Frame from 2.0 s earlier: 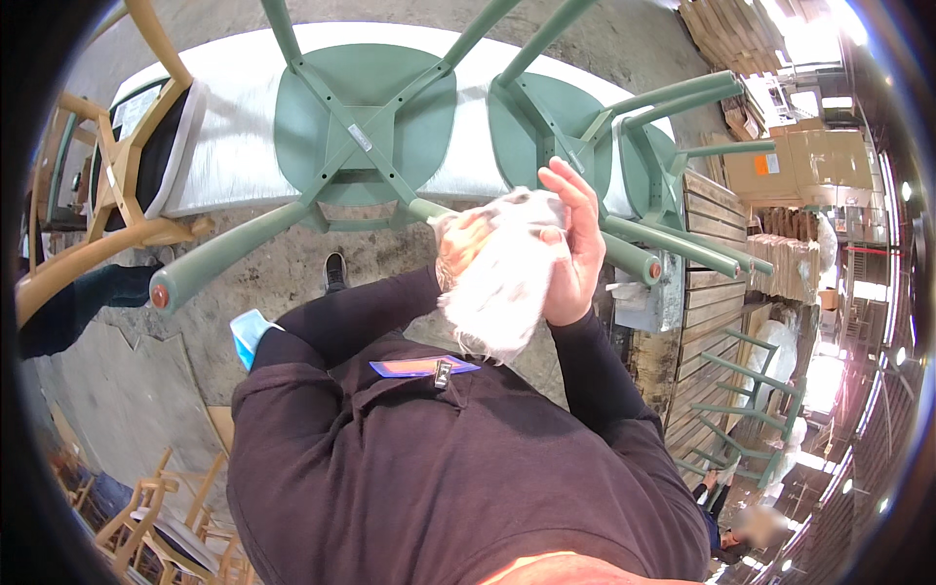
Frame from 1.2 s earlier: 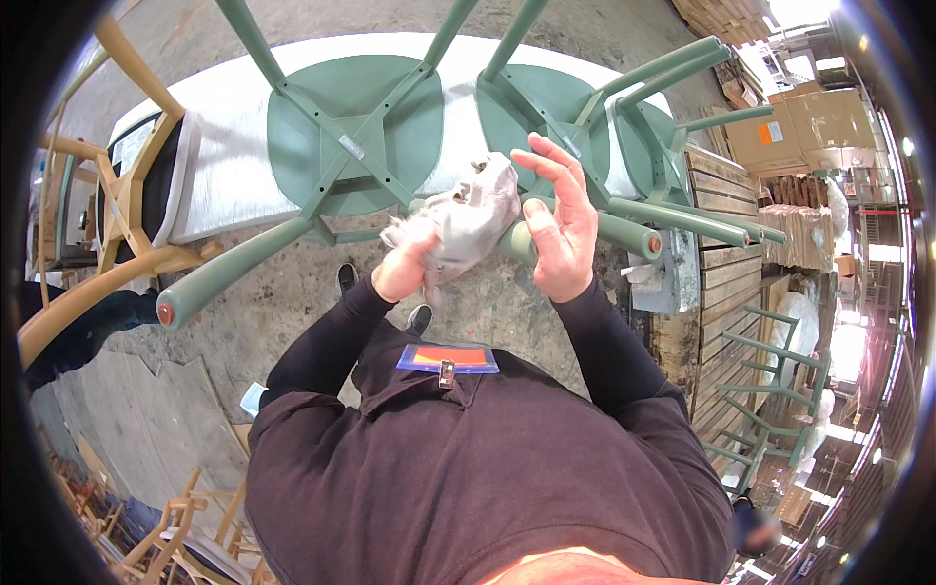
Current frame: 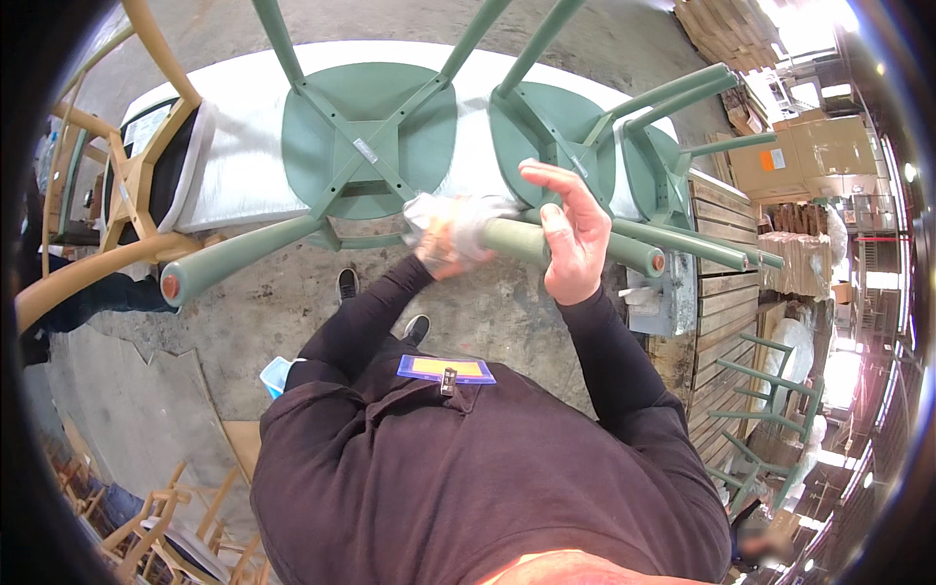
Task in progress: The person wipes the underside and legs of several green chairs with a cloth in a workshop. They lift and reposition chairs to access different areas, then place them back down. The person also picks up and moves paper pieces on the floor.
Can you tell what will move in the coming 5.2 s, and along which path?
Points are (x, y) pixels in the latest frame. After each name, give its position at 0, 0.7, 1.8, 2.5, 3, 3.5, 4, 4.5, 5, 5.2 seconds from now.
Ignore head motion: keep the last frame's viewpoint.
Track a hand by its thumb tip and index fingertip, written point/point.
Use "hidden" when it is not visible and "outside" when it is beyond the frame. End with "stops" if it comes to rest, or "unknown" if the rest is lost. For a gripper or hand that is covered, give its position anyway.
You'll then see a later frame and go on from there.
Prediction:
light grey cloth: (456, 222) (396, 188) outside outside outside outside outside (450, 66) outside (450, 62)
left hand: (497, 241)/(507, 210) (373, 160)/(382, 148) (228, 273)/(220, 238) (225, 267)/(233, 243) (177, 15)/(212, 4) outside outside (458, 34)/(466, 39) outside (443, 44)/(452, 51)
right hand: (548, 219)/(531, 179) (507, 199)/(518, 153) outside outside outside (394, 58)/(389, 47) outside (455, 58)/(477, 58) (526, 11)/(517, 2) (471, 59)/(468, 58)

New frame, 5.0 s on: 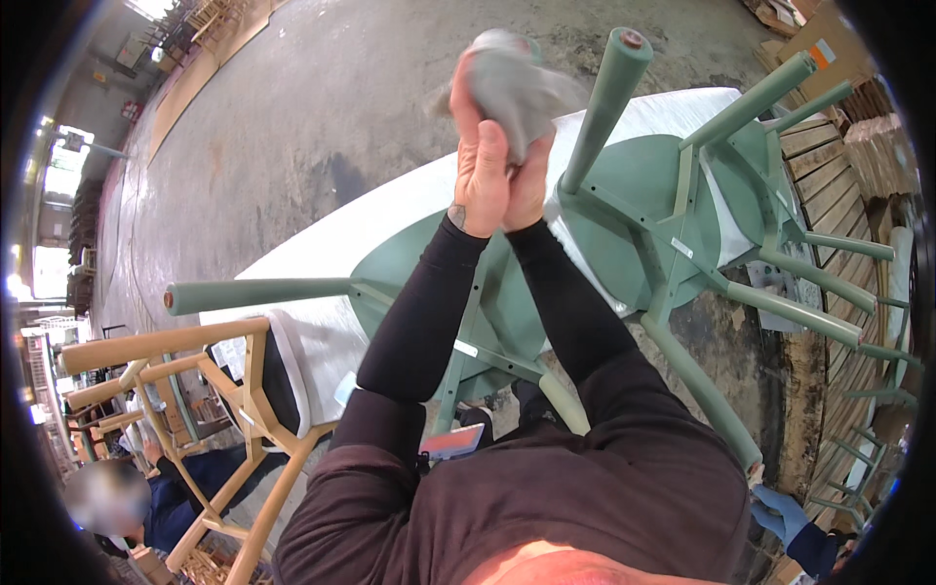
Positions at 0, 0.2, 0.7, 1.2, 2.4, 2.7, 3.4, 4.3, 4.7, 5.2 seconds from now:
light grey cloth: (509, 91) (487, 188) (329, 316) (234, 336) (150, 330) (155, 293) (381, 303) (449, 333) (459, 339) (383, 295)
left hand: (479, 113)/(492, 62) (466, 173)/(481, 167) (283, 340)/(281, 325) (235, 341)/(227, 324) (165, 365)/(157, 321) (133, 300)/(143, 283) (395, 554)/(390, 518) (384, 565)/(386, 544) (333, 571)/(370, 534) (310, 575)/(369, 535)
right hand: (548, 131)/(523, 99) (508, 177)/(503, 166) (367, 259)/(356, 230) (243, 313)/(238, 309) (172, 330)/(144, 302) (148, 256)/(152, 260) (408, 337)/(389, 318) (482, 352)/(464, 345) (485, 357)/(455, 348) (380, 283)/(362, 274)

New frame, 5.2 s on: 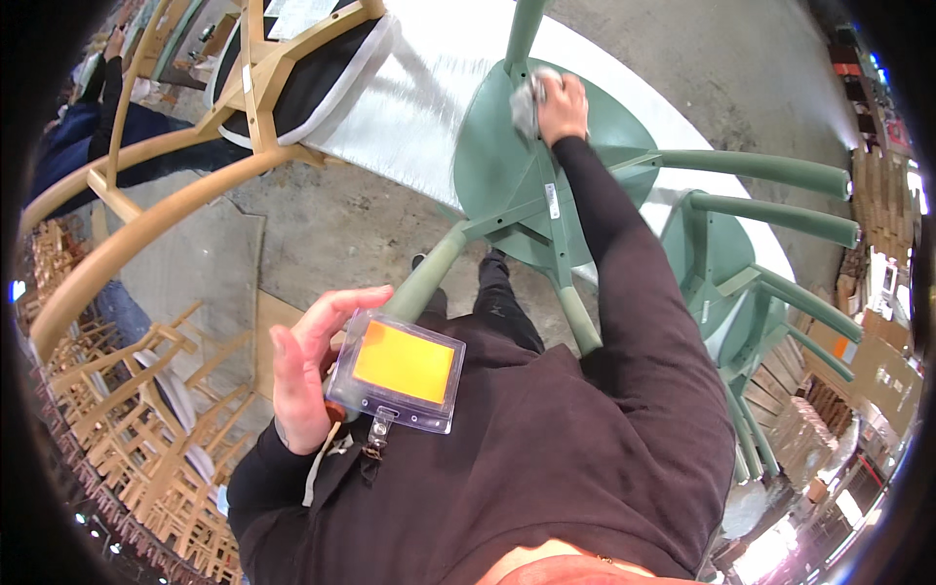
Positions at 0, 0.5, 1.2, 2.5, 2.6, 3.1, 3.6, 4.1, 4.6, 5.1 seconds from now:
light grey cloth: (529, 105) (539, 131) (548, 121) (648, 157) (610, 161) (582, 169) (563, 188) (478, 213) (522, 96) (530, 129)
left hand: (258, 320)/(384, 305) (305, 288)/(378, 254) (445, 352)/(440, 308) (398, 376)/(394, 310) (397, 372)/(391, 307) (391, 363)/(382, 296) (393, 368)/(390, 300) (421, 365)/(407, 297) (425, 368)/(402, 294) (424, 390)/(407, 297)
right hand: (540, 97)/(538, 75) (525, 161)/(531, 121) (533, 150)/(533, 114) (645, 168)/(663, 155) (606, 170)/(623, 156) (576, 192)/(590, 167) (575, 213)/(576, 188) (485, 250)/(477, 229) (517, 125)/(525, 116) (511, 105)/(515, 100)

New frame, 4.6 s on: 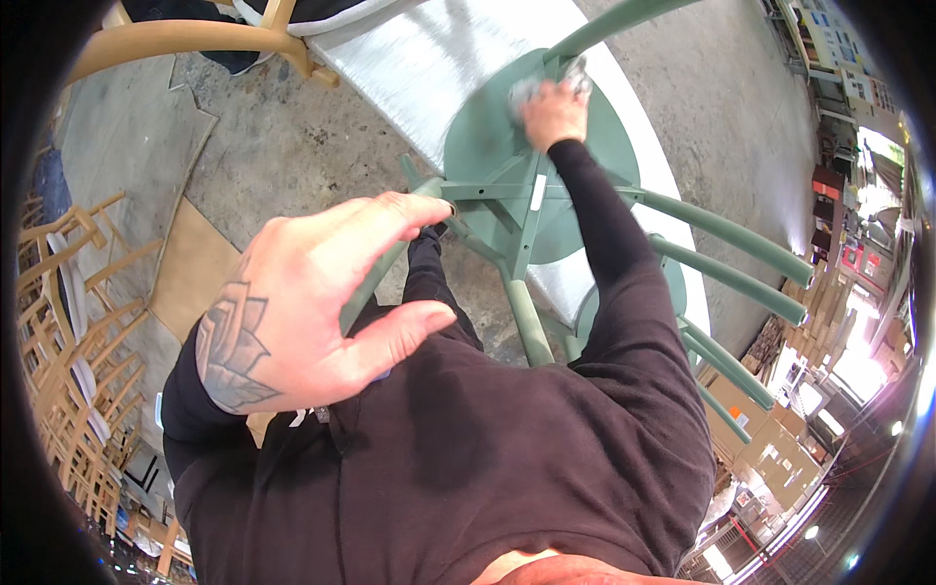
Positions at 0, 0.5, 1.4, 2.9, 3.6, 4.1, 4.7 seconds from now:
light grey cloth: (544, 88) (535, 121) (539, 77) (504, 121) (367, 187) (556, 138) (556, 131)
left hand: (439, 318)/(438, 216) (421, 348)/(442, 222) (445, 363)/(454, 234) (449, 369)/(464, 239) (411, 319)/(441, 211) (362, 310)/(390, 234) (341, 303)/(370, 238)
right hand: (527, 112)/(537, 108) (529, 91)/(533, 89) (578, 75)/(585, 82) (513, 128)/(515, 125) (378, 181)/(387, 167) (554, 162)/(547, 150) (551, 159)/(541, 146)

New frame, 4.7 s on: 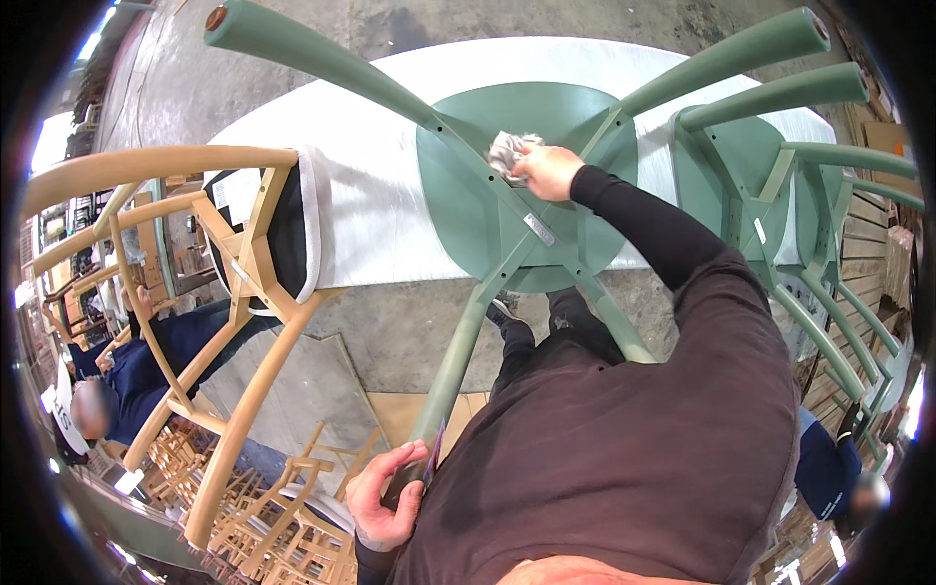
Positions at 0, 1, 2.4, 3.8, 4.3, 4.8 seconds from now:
light grey cloth: (510, 154) (466, 93) (527, 163) (492, 143) (521, 156) (607, 146)
left hand: (419, 481)/(407, 445) (413, 480)/(392, 441) (413, 478)/(393, 436) (420, 487)/(403, 447) (408, 471)/(383, 430) (402, 465)/(381, 431)
right hand: (532, 179)/(516, 177) (463, 123)/(451, 114) (545, 179)/(537, 165) (509, 153)/(492, 136) (531, 172)/(529, 159) (601, 152)/(612, 152)

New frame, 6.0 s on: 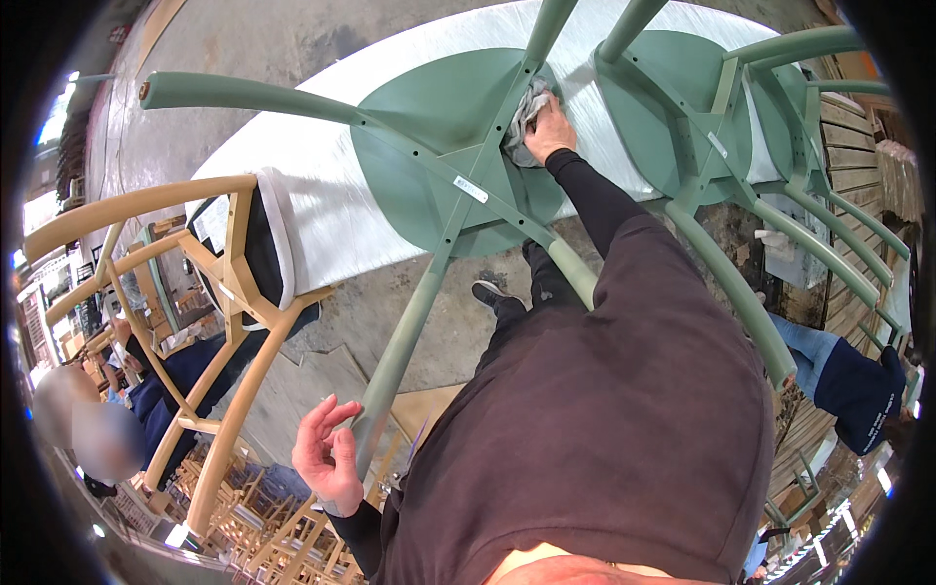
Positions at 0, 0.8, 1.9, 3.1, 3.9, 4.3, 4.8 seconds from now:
light grey cloth: (526, 124) (547, 83) (536, 126) (423, 175) (464, 202) (483, 223) (525, 233)
left hand: (347, 428)/(329, 397) (337, 428)/(318, 397) (349, 426)/(328, 393) (348, 425)/(326, 400) (355, 422)/(344, 401) (347, 420)/(341, 403) (355, 424)/(353, 408)
right hand: (523, 125)/(538, 95) (544, 93)/(552, 67) (537, 146)/(543, 118) (441, 177)/(432, 153) (472, 235)/(477, 209) (479, 244)/(490, 220) (516, 242)/(530, 235)

